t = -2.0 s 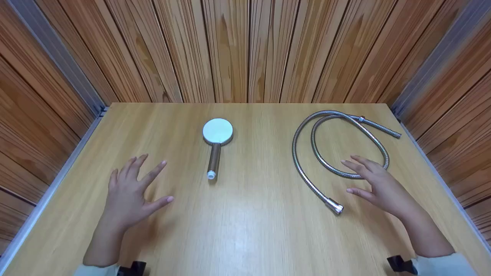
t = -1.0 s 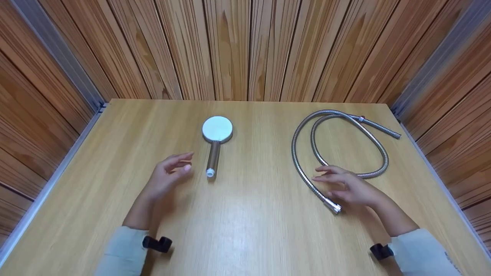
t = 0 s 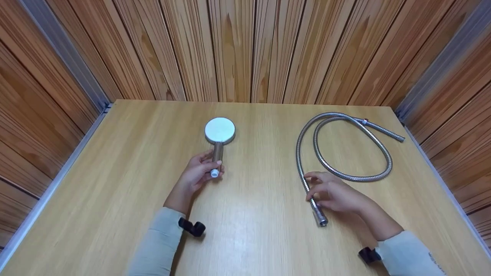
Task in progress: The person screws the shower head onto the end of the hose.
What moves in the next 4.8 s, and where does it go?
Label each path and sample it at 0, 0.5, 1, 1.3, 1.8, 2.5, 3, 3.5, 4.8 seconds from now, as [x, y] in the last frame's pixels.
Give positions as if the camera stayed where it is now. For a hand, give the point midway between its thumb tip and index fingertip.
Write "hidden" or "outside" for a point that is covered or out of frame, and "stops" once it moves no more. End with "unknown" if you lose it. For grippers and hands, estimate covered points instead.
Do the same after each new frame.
chrome handheld shower head: [219, 142] [211, 136] [204, 125] [203, 119] [206, 117] [206, 106] [210, 101] [215, 99] [216, 101]
left hand: [222, 156] [222, 155] [218, 144] [216, 140] [223, 139] [224, 121] [229, 118] [235, 117] [236, 118]
right hand: [315, 204] [305, 197] [295, 187] [290, 182] [284, 175] [271, 169] [264, 168] [263, 169] [264, 163]

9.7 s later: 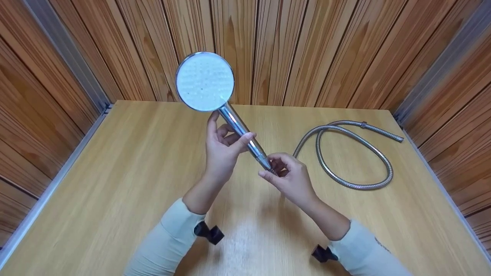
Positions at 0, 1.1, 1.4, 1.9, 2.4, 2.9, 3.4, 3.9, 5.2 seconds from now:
chrome handheld shower head: [222, 105] [225, 105] [225, 105] [226, 105] [231, 105] [233, 106] [224, 104] [211, 102] [192, 113]
left hand: [240, 121] [243, 121] [243, 121] [244, 121] [246, 122] [248, 123] [241, 125] [229, 120] [209, 126]
right hand: [267, 167] [269, 166] [269, 166] [268, 167] [267, 170] [267, 173] [268, 178] [272, 183] [276, 178]

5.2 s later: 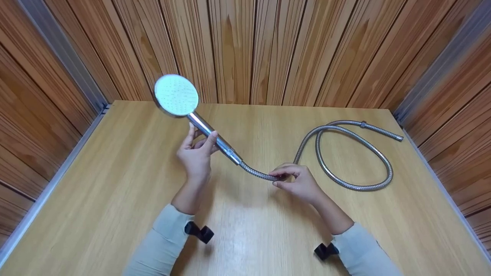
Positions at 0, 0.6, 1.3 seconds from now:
chrome handheld shower head: [189, 114] [193, 135] [195, 145]
left hand: [206, 127] [207, 146] [209, 154]
right hand: [275, 179] [274, 185] [272, 191]

